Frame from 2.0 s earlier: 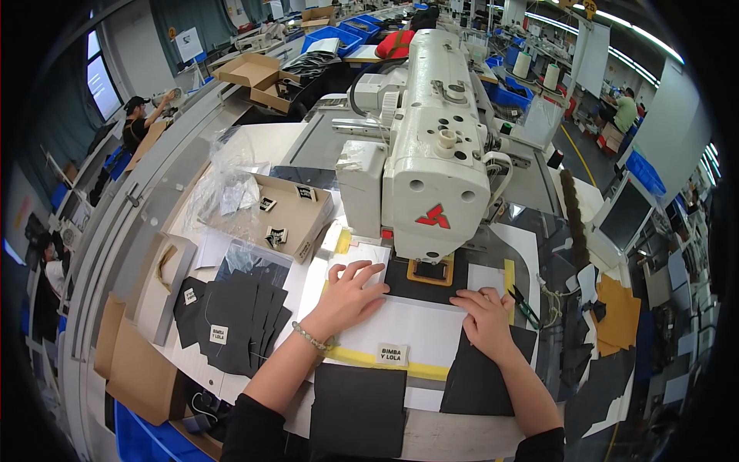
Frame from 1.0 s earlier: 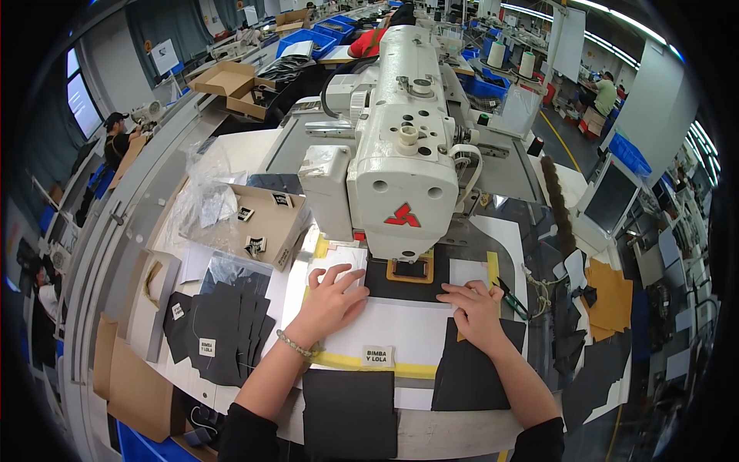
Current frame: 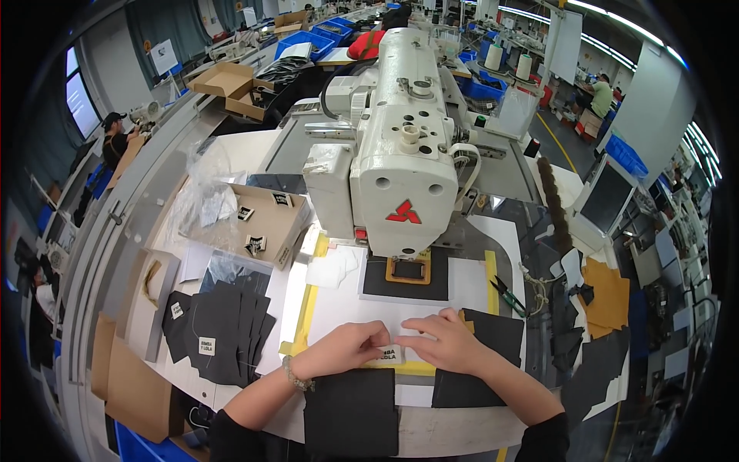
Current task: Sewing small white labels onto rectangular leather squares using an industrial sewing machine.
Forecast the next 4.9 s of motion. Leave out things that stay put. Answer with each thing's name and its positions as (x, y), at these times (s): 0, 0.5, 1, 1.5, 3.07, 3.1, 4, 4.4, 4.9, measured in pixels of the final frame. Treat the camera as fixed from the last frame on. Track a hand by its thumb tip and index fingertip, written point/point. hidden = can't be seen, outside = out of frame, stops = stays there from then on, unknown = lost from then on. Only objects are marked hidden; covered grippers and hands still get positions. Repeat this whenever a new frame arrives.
small white printed label: (386, 355) (406, 282) (407, 266) stops
left hand: (381, 356)/(383, 346) (388, 292)/(396, 283) (397, 307)/(405, 278) (397, 305)/(400, 275) (389, 298)/(386, 283) (389, 298)/(385, 283) (387, 296)/(385, 286) (387, 296)/(384, 285) (389, 296)/(382, 260)
right hand: (423, 342)/(401, 335) (420, 291)/(415, 284) (420, 274)/(414, 269) (417, 277)/(413, 272) (415, 297)/(407, 275) (415, 297)/(407, 275) (417, 295)/(409, 276) stops

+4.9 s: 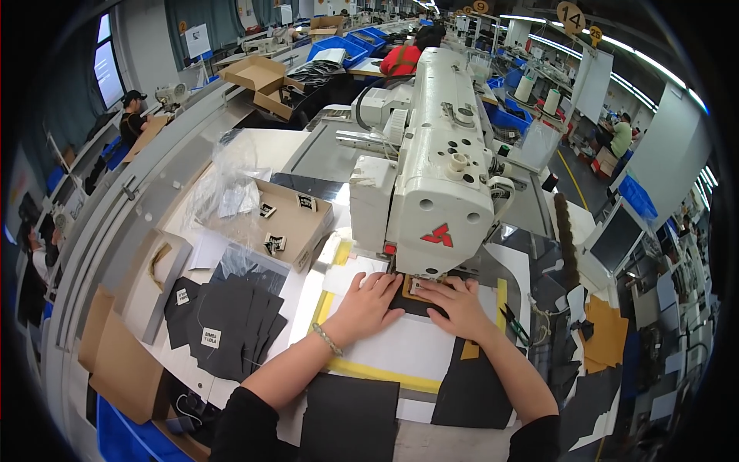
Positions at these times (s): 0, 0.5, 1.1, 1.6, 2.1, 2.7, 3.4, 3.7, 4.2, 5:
small white printed label: (421, 288) (424, 287) (424, 290) (421, 281) (423, 279) (406, 282) (412, 285) (410, 286) (407, 286) (403, 284)
left hand: (401, 312)/(398, 276) (402, 310)/(396, 276) (387, 301)/(395, 279) (383, 290)/(391, 272) (386, 287)/(394, 271) (381, 298)/(388, 276) (413, 314)/(412, 282) stops
right hand: (432, 312)/(420, 293) (431, 313)/(421, 292) (429, 313)/(418, 293) (434, 296)/(421, 283) (440, 293)/(435, 284) (442, 311)/(439, 297) (423, 307)/(419, 292) (424, 312)/(418, 297) (430, 293)/(429, 279) (432, 283)/(417, 280)

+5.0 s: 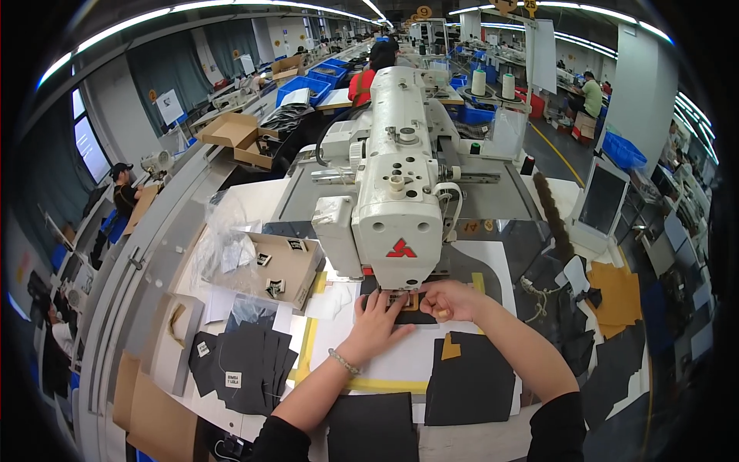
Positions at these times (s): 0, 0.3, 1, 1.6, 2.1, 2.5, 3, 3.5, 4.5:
green and black thread snips: (505, 315) (505, 315) (501, 321) (469, 288) (432, 288) (423, 291) (423, 302) stops
right hand: (426, 293)/(412, 293) (431, 308)/(420, 304) (512, 334)/(520, 323) (478, 299)/(477, 292) (430, 294)/(435, 288) (426, 296)/(430, 294) (424, 305)/(430, 302) stops

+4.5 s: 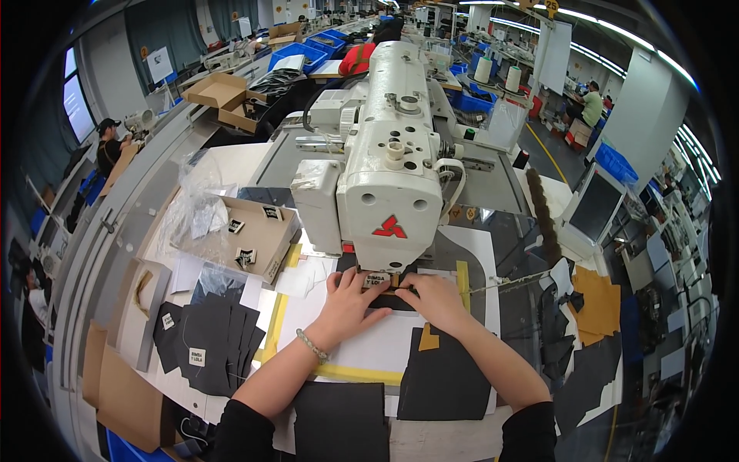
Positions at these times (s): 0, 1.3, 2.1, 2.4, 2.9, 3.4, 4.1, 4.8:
green and black thread snips: (402, 291) (403, 276) (404, 288) stops

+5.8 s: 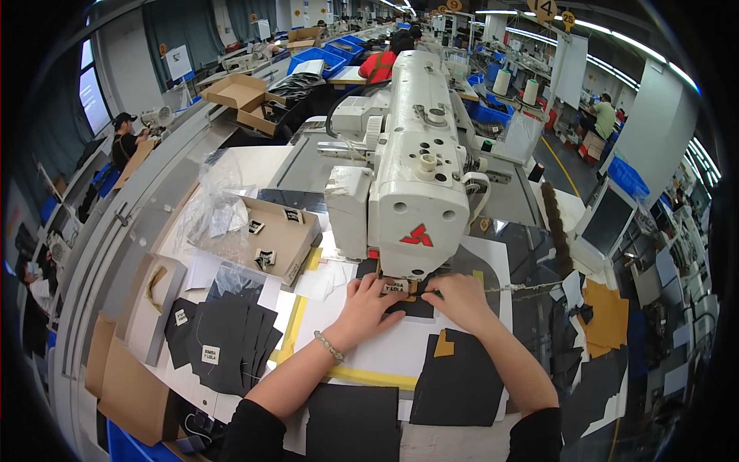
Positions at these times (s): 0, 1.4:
right hand: (425, 297)/(432, 292) (472, 305)/(468, 293)

